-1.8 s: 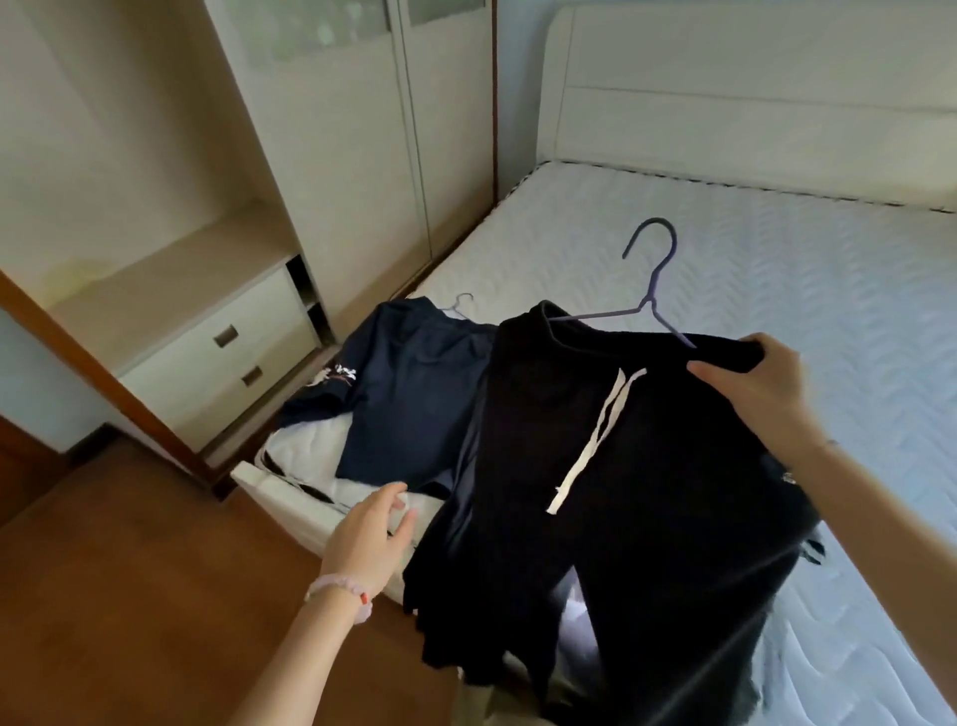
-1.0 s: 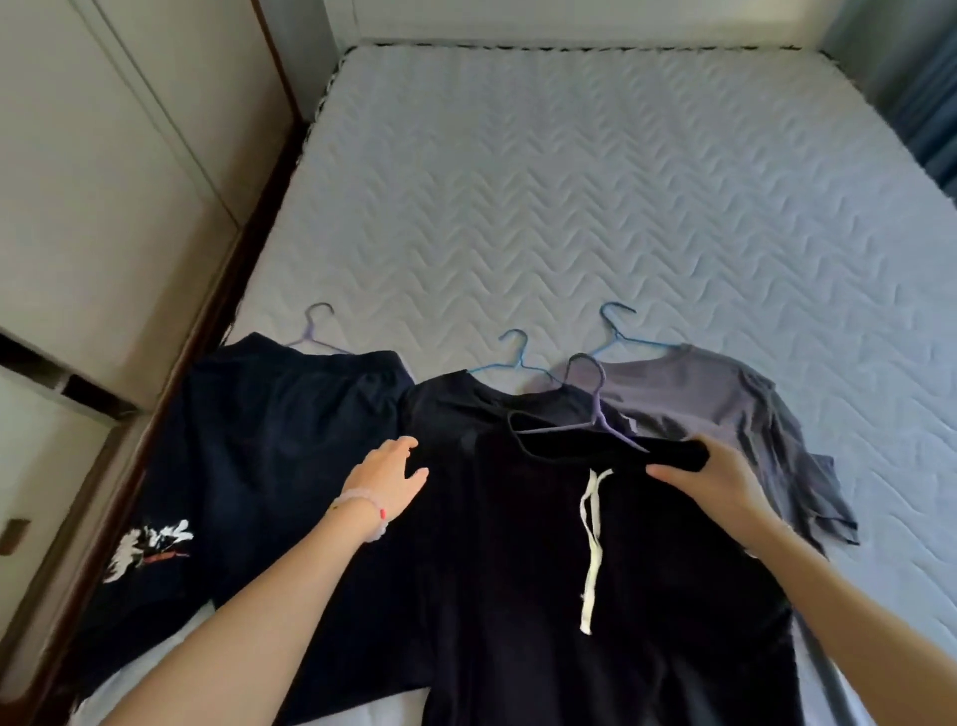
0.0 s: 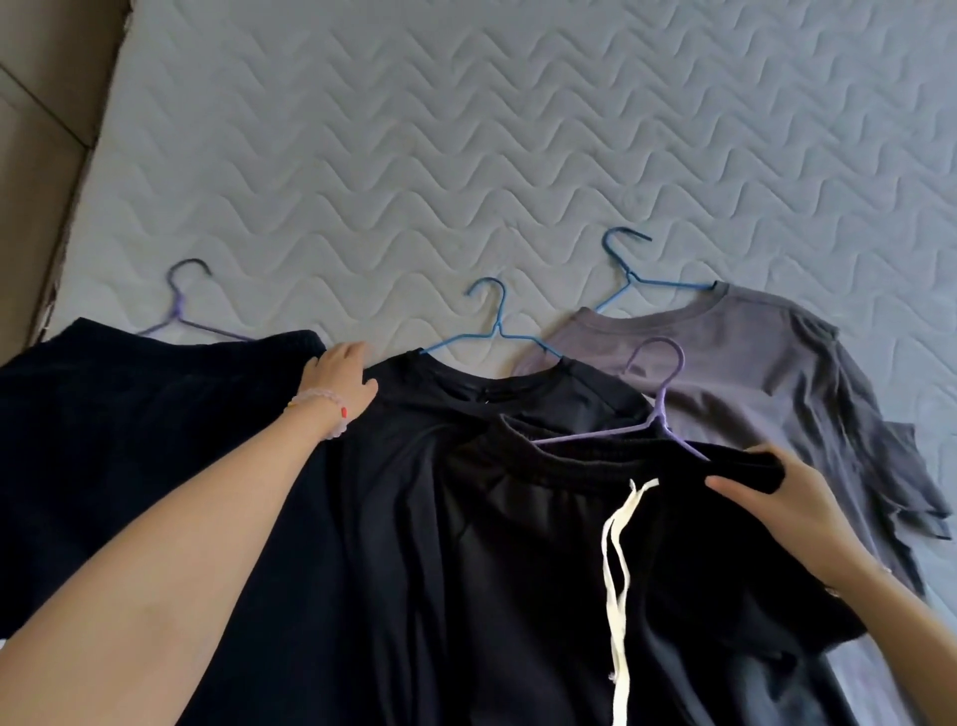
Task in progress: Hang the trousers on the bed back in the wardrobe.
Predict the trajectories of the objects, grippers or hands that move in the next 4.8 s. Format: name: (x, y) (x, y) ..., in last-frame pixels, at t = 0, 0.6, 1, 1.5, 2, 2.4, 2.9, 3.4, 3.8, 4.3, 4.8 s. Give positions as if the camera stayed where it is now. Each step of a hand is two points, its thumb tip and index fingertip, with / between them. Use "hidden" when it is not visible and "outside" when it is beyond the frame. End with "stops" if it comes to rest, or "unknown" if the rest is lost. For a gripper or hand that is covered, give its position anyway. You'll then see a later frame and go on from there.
black drawstring trousers on purple hanger: (636, 584) (613, 573) (575, 620) (395, 697) (351, 578) (362, 576) (301, 639) outside hidden hidden hidden
navy printed shorts on purple hanger: (149, 449) (149, 449) (149, 449) (149, 449) (149, 449) (207, 515) (133, 529) outside hidden hidden hidden
left hand: (371, 376)/(364, 344) (265, 367)/(244, 335) (169, 419)/(144, 371) outside (75, 365)/(50, 328) (119, 367)/(69, 339) (42, 410)/(38, 406) outside unknown
right hand: (707, 484)/(725, 470) (670, 472)/(684, 457) (629, 473)/(646, 449) (392, 497)/(437, 454) (388, 455)/(411, 445) (395, 458)/(421, 446) (348, 504)/(392, 487) outside unknown

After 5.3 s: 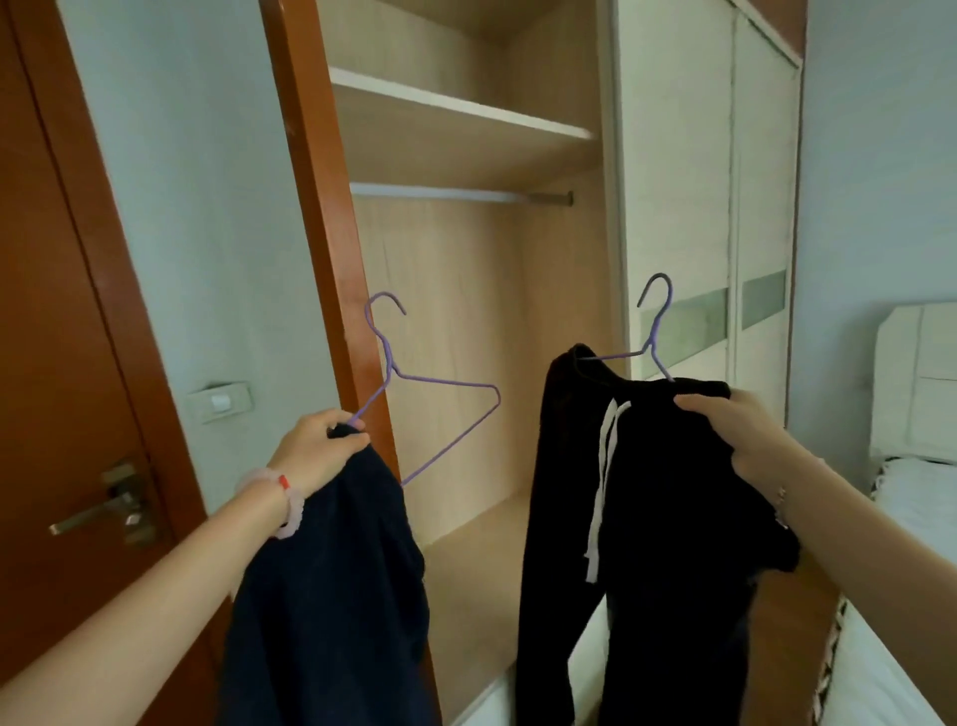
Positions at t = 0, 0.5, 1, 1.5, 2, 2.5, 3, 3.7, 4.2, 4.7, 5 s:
black drawstring trousers on purple hanger: (650, 531) (607, 425) (578, 381) (543, 301) (514, 294) (501, 287) (509, 300) (538, 290) stops
navy printed shorts on purple hanger: (336, 591) (435, 489) (468, 434) (393, 376) (364, 375) (360, 359) (361, 375) (344, 403) (359, 399) (345, 415) (379, 409)
left hand: (366, 435)/(371, 429) (440, 390)/(447, 380) (449, 326)/(455, 319) (409, 268)/(405, 262) (385, 254)/(381, 251) (377, 237)/(371, 233) (378, 255)/(373, 250) (373, 263)/(374, 256) (378, 257)/(391, 252) (372, 262)/(373, 253) (368, 278)/(377, 272)
right hand: (674, 400)/(671, 398) (591, 352)/(585, 349) (570, 294)/(568, 291) (510, 240)/(511, 240) (473, 233)/(474, 232) (473, 224)/(472, 226) (476, 244)/(483, 237) (433, 332)/(432, 328) (419, 366)/(413, 381) (436, 393)/(427, 400) (456, 335)/(449, 338)

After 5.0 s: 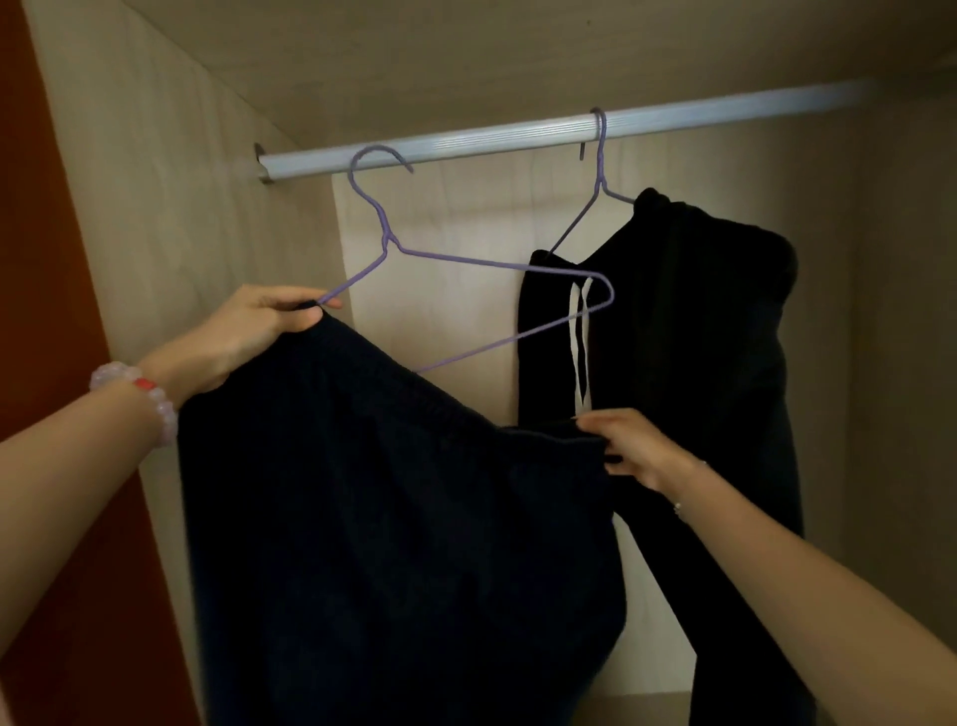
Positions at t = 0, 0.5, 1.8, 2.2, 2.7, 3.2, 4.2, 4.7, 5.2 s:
black drawstring trousers on purple hanger: (695, 389) (695, 389) (695, 389) (702, 382) (659, 409) (594, 423) (593, 432) (629, 511) (629, 511)
navy printed shorts on purple hanger: (396, 531) (449, 538) (503, 509) (404, 474) (349, 448) (359, 450) (381, 480) (385, 606) (385, 606)
left hand: (326, 316)/(351, 305) (396, 368)/(421, 367) (361, 321)/(363, 348) (259, 239)/(253, 274) (283, 239)/(264, 256) (318, 274)/(312, 291) outside outside outside
right hand: (580, 421)/(567, 422) (644, 334)/(626, 337) (603, 251)/(590, 297) (602, 275)/(583, 256) (705, 231)/(703, 221) (622, 269)/(595, 263) outside/(652, 723) outside unknown

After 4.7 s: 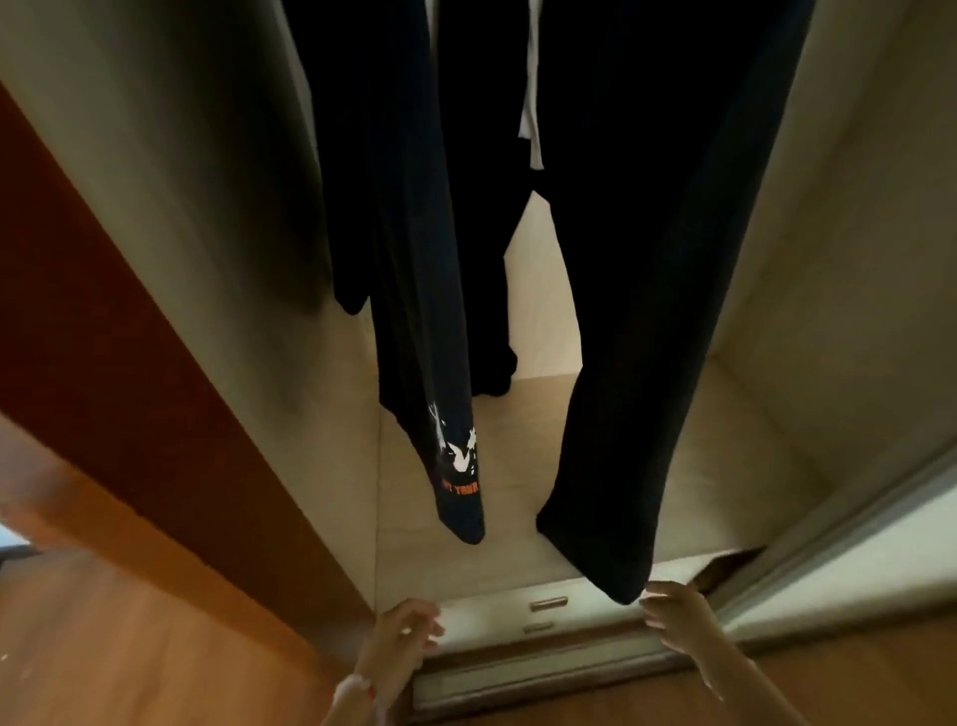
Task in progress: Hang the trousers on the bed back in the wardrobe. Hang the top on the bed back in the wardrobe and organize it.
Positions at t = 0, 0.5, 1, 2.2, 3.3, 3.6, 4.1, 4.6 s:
left hand: (430, 611)/(441, 622) outside outside outside unknown
right hand: (624, 621)/(626, 594) outside outside unknown

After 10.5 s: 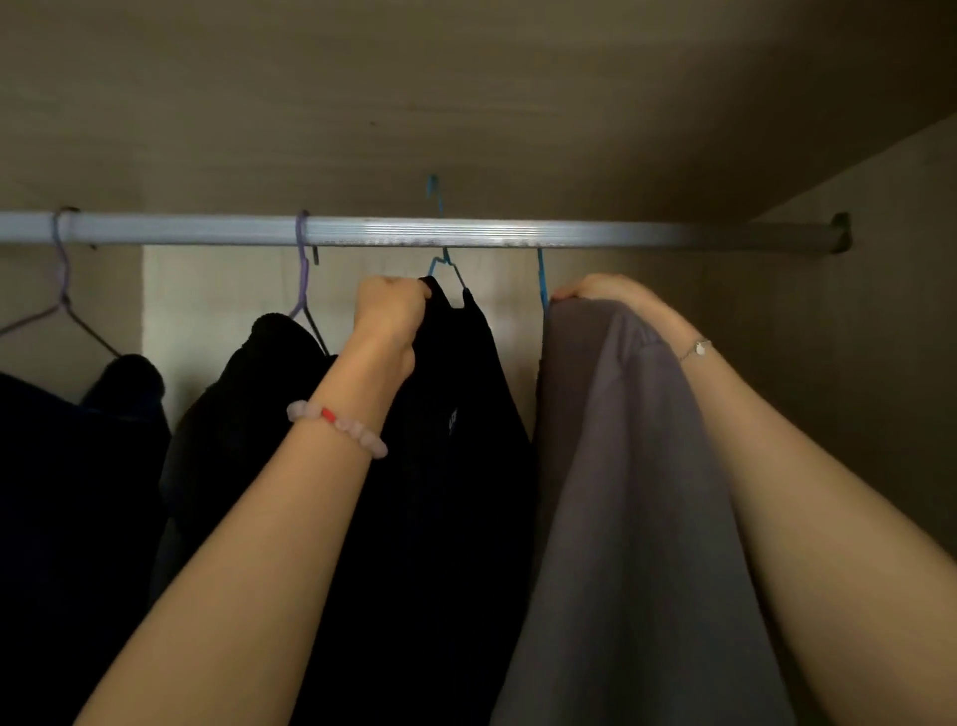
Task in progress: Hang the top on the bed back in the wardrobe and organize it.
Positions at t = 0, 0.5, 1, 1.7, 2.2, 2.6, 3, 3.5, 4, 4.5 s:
black logo T-shirt on blue hanger: (441, 509) (428, 538) (402, 602) (422, 640) (406, 666) (406, 666) (386, 631) (414, 599) (393, 571) (373, 593)
grey T-shirt on blue hanger: (628, 516) (605, 546) (608, 614) (576, 692) outside outside (590, 642) (611, 621) (652, 568) (664, 621)
left hand: (425, 296)/(428, 295) (409, 348)/(429, 348) (385, 363)/(415, 363) (400, 597)/(411, 557) (413, 563)/(377, 489) (448, 420)/(456, 382) (406, 372)/(396, 343) (426, 364)/(435, 359) (398, 344)/(414, 335) (333, 340)/(355, 324)
right hand: (558, 300)/(545, 300) (538, 327)/(546, 353) (559, 341)/(555, 342) (664, 484)/(652, 450) (643, 485)/(723, 382) (476, 320)/(469, 269) (561, 382)/(559, 372) (594, 346)/(609, 345) (658, 294)/(662, 291) (731, 379)/(714, 375)

